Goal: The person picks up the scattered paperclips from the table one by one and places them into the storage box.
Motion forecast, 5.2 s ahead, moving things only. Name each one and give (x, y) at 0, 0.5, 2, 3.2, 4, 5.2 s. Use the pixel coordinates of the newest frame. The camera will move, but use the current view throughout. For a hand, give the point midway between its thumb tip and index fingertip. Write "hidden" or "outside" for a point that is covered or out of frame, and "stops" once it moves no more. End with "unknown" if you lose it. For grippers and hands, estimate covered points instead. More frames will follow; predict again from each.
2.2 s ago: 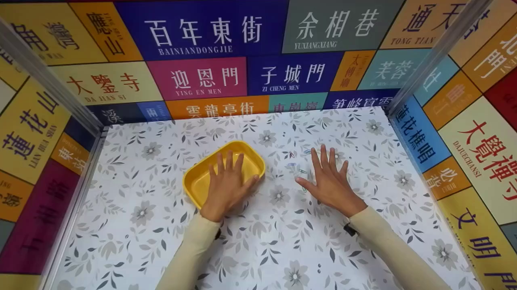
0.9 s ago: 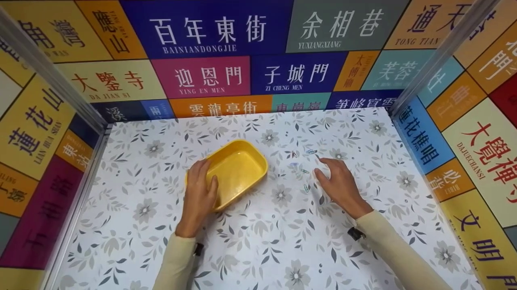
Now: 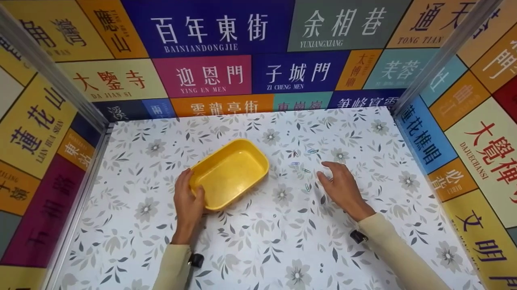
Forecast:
right hand: (325, 164) (326, 166) (334, 168) (336, 174) stops

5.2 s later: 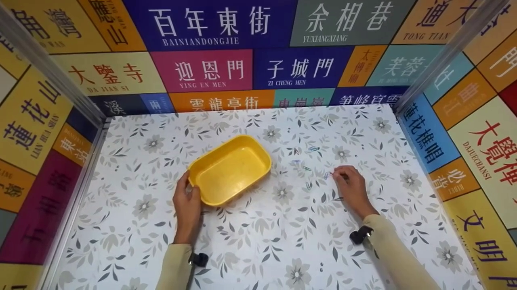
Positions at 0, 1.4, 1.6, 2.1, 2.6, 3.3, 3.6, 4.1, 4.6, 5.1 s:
red paperclip: (331, 173) (313, 164) (309, 164) (302, 163) (295, 161) (279, 163) (274, 163) (264, 164) (257, 166) (250, 170)
right hand: (340, 172) (321, 162) (317, 162) (309, 160) (302, 158) (287, 161) (281, 160) (272, 162) (266, 163) (258, 166)

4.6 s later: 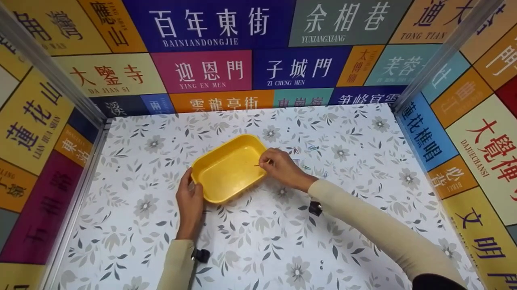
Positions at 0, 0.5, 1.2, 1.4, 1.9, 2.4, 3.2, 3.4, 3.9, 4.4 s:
red paperclip: (257, 165) (250, 169) (241, 170) (239, 168) (239, 172) (242, 178) stops
right hand: (266, 162) (258, 165) (249, 165) (247, 163) (247, 165) (248, 164) (270, 156) (273, 155) (289, 154) (300, 159)

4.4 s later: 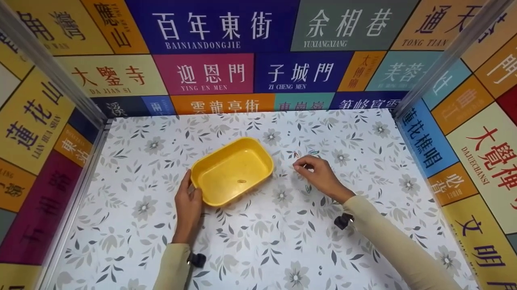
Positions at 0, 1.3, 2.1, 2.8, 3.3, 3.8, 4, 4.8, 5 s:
right hand: (300, 163) (317, 170) (318, 172) (315, 170) stops

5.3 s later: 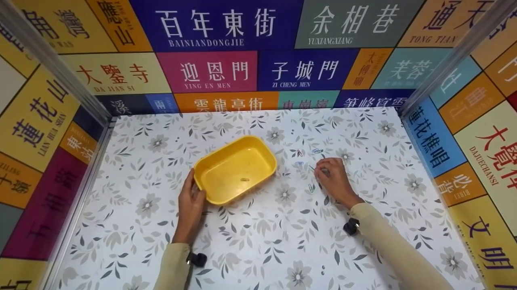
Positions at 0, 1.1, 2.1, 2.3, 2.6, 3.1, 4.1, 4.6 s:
green paperclip: (313, 169) (308, 168) (297, 171) (294, 171) (291, 168) (286, 166) (271, 165) (264, 166)
right hand: (320, 168) (316, 167) (305, 169) (303, 170) (300, 167) (295, 164) (279, 163) (273, 164)

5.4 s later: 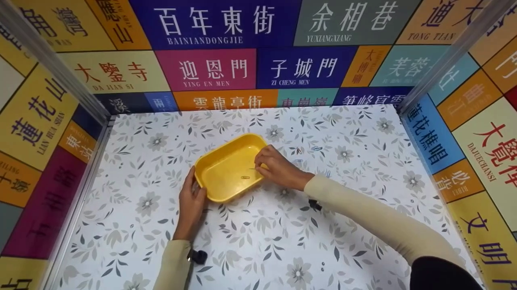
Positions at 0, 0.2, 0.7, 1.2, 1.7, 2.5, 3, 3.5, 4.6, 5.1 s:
green paperclip: (252, 168) (248, 171) (244, 174) stops
right hand: (262, 166) (258, 168) (254, 171) (249, 166) (253, 160) (274, 148) (288, 145) (304, 145) (317, 165) (315, 173)

